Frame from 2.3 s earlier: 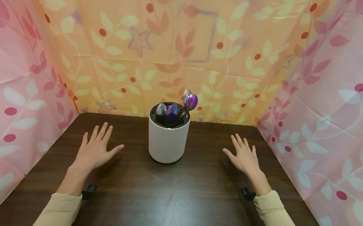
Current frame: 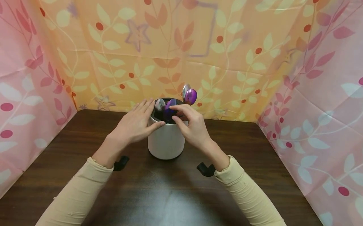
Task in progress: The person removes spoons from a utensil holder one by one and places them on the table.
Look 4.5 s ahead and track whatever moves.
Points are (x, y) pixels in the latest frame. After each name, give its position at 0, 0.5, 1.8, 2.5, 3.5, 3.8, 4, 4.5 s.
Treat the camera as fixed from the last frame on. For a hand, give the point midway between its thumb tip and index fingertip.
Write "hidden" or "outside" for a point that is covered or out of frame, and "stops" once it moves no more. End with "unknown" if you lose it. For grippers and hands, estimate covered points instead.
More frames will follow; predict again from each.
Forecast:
dark purple spoon: (169, 113) (167, 112) (198, 99) (223, 113) (194, 148) (192, 151) (191, 152) (190, 155)
right hand: (170, 113) (167, 112) (212, 88) (247, 98) (201, 127) (198, 129) (197, 130) (195, 134)

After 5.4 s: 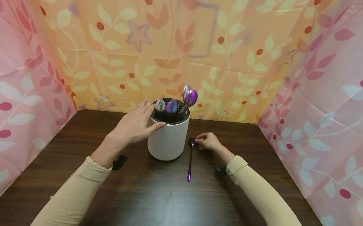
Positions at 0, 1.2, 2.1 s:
right hand: (196, 139) (202, 113) (192, 95)

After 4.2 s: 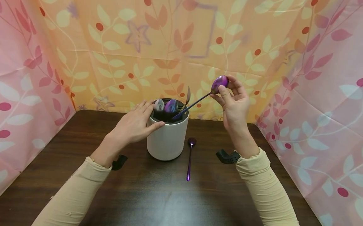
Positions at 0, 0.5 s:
iridescent rainbow spoon: (203, 97) (214, 105)
right hand: (222, 80) (235, 84)

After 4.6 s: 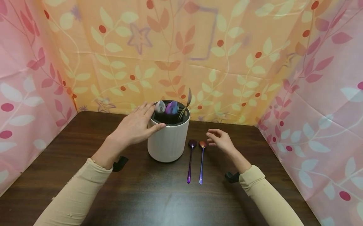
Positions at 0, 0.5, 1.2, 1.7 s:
right hand: (207, 132) (205, 112) (192, 95) (190, 94)

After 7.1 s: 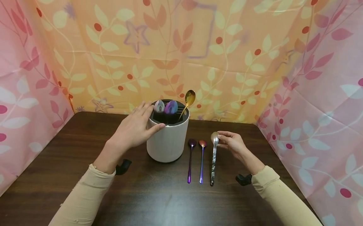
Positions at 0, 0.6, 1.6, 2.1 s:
right hand: (218, 135) (217, 141) (219, 144) (224, 127)

